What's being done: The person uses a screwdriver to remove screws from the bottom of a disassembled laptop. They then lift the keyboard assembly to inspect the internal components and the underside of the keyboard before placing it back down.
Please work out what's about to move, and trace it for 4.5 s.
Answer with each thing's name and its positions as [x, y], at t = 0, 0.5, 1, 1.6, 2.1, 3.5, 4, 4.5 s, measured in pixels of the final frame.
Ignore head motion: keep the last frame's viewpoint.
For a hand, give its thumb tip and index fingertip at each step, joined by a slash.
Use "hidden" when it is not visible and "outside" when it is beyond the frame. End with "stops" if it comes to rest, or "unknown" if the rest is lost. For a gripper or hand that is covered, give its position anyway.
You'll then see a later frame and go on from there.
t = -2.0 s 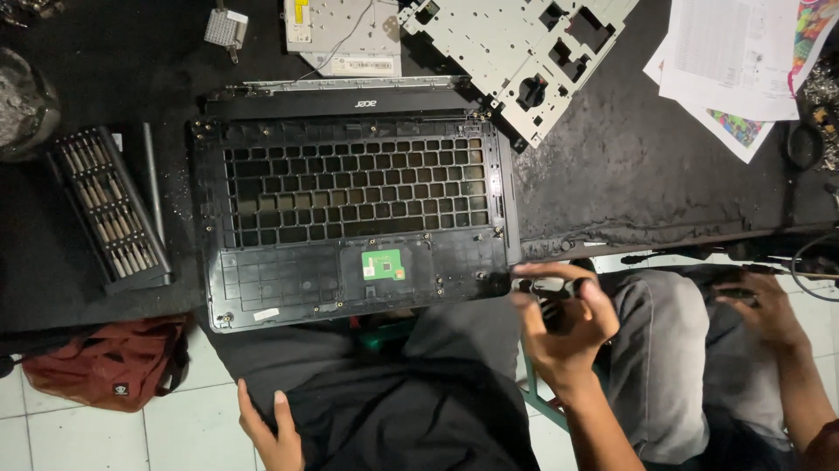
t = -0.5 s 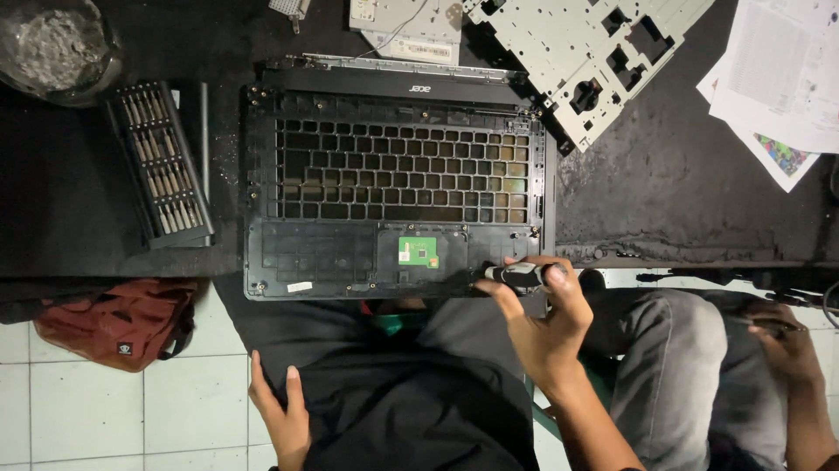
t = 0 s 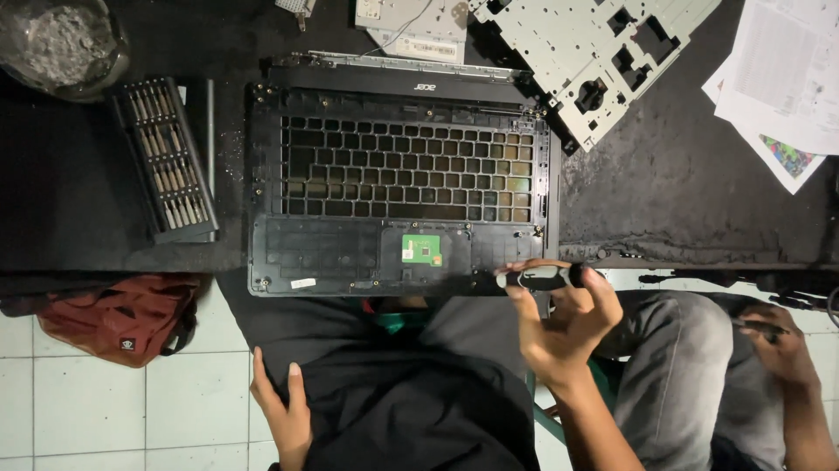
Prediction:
black and white screwdriver: [540, 277] [520, 287] [545, 226] [528, 215] [531, 214] [456, 203] [432, 214] [426, 253]
right hand: [523, 289]/[589, 283] [492, 296]/[552, 294] [514, 238]/[593, 219] [504, 228]/[574, 201] [509, 225]/[581, 203] [440, 221]/[489, 180] [415, 231]/[451, 200] [401, 270]/[466, 238]

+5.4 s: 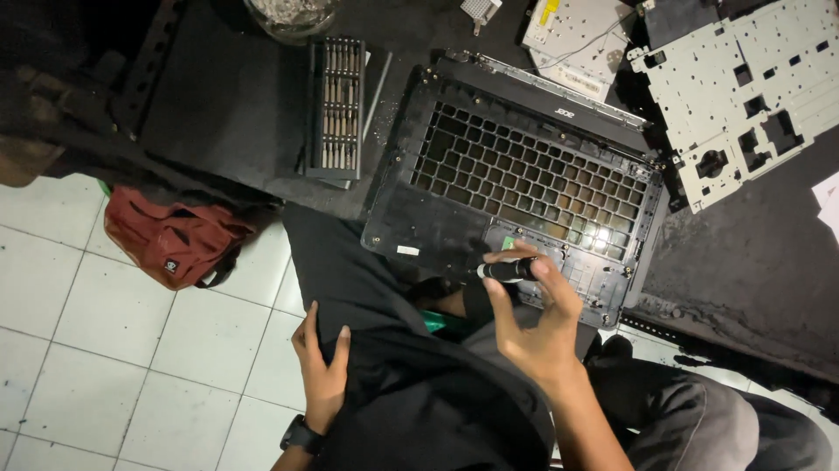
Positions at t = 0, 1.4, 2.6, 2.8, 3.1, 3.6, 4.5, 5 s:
black and white screwdriver: [506, 270] [482, 266] [404, 220] [395, 223] [361, 238] [399, 211] [431, 105] [391, 143]
right hand: [491, 280]/[535, 261] [453, 278]/[521, 268] [392, 231]/[433, 203] [386, 236]/[424, 207] [369, 249]/[355, 225] [384, 231]/[424, 216] [409, 134]/[454, 68] [392, 160]/[380, 111]

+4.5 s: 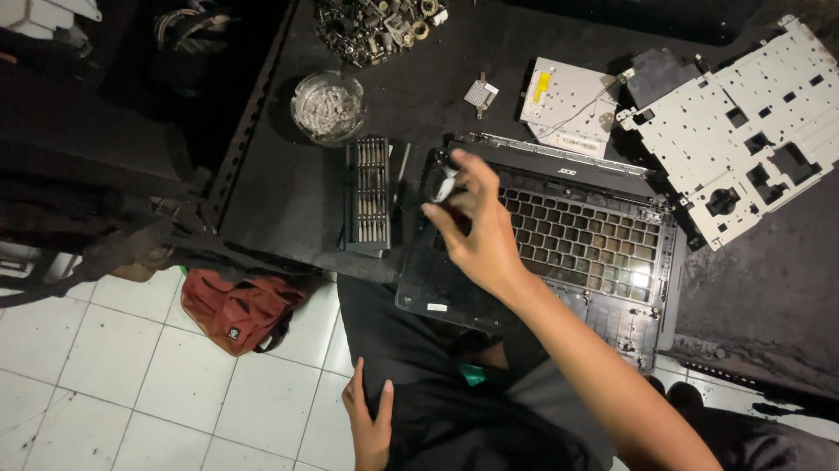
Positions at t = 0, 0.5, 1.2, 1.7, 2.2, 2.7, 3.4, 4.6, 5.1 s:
black and white screwdriver: [444, 184] [414, 218] [483, 110] [458, 119] [440, 123] [467, 108] [450, 117] [450, 120] [528, 96]
right hand: [429, 208]/[459, 156] [417, 230]/[403, 195] [450, 133]/[502, 83] [440, 145]/[473, 86] [432, 154]/[443, 94] [453, 137]/[489, 74] [428, 148]/[462, 85] [437, 152]/[460, 86] [494, 126]/[561, 69]

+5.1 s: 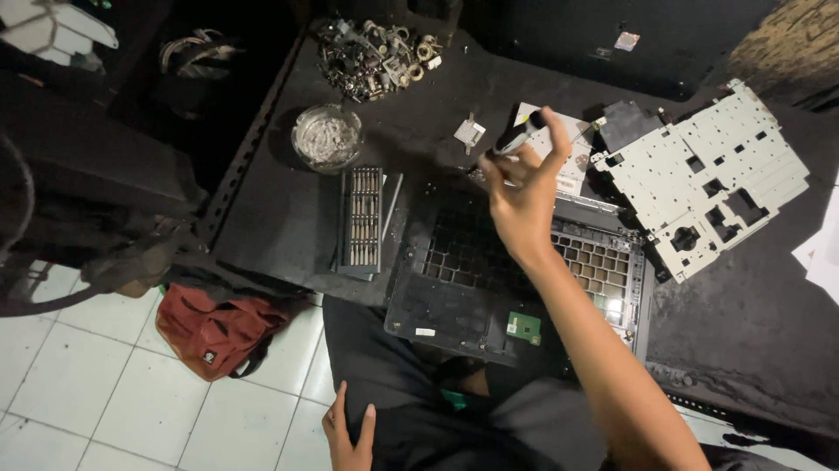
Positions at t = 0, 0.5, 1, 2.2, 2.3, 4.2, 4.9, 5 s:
black and white screwdriver: [513, 139] [517, 159] [513, 159] [613, 190] [614, 190] [696, 225] [745, 364] [729, 403]
left hand: [367, 399]/[346, 384] [368, 401]/[345, 385] [368, 401]/[345, 386] [368, 403]/[343, 386] [367, 403]/[342, 387] [356, 400]/[331, 386] [393, 396]/[377, 379] [432, 403]/[436, 388]
right hand: [481, 163]/[542, 117] [493, 184]/[536, 133] [490, 185]/[531, 134] [585, 210]/[643, 171] [586, 209]/[644, 172] [650, 235]/[741, 218] [711, 364]/[803, 371] [696, 405]/[783, 413]

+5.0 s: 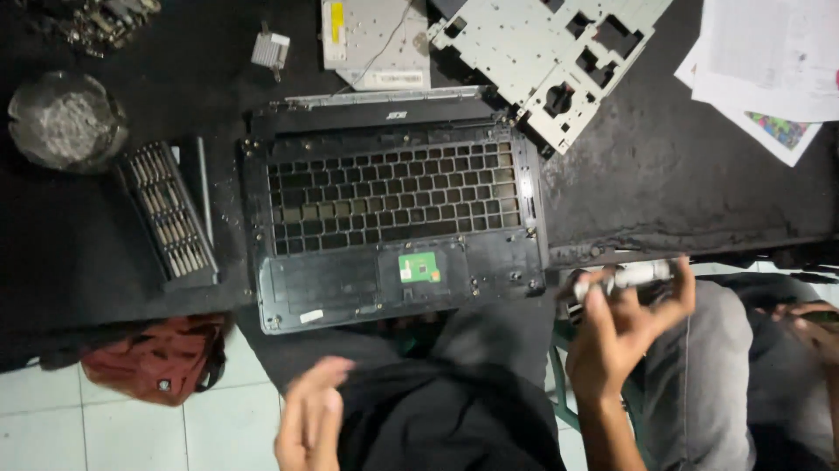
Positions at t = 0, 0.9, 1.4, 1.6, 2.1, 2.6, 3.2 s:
black and white screwdriver: [627, 276] [506, 343] [504, 341] [498, 337] [501, 334] [505, 336] [486, 347]
black laptop keyboard frame with palm rest: [397, 225] [397, 225] [397, 225] [397, 225] [397, 225] [404, 221] [409, 242]
left hand: [335, 391]/[341, 370] outside [277, 412]/[266, 405] [284, 412]/[284, 414] [272, 384]/[302, 372] [411, 296]/[401, 355] [404, 328]/[385, 370]
right hand: [596, 291]/[678, 267] [493, 359]/[537, 322] [491, 353]/[526, 320] [487, 350]/[522, 315] [489, 346]/[523, 312] [497, 346]/[533, 321] [493, 339]/[529, 303]

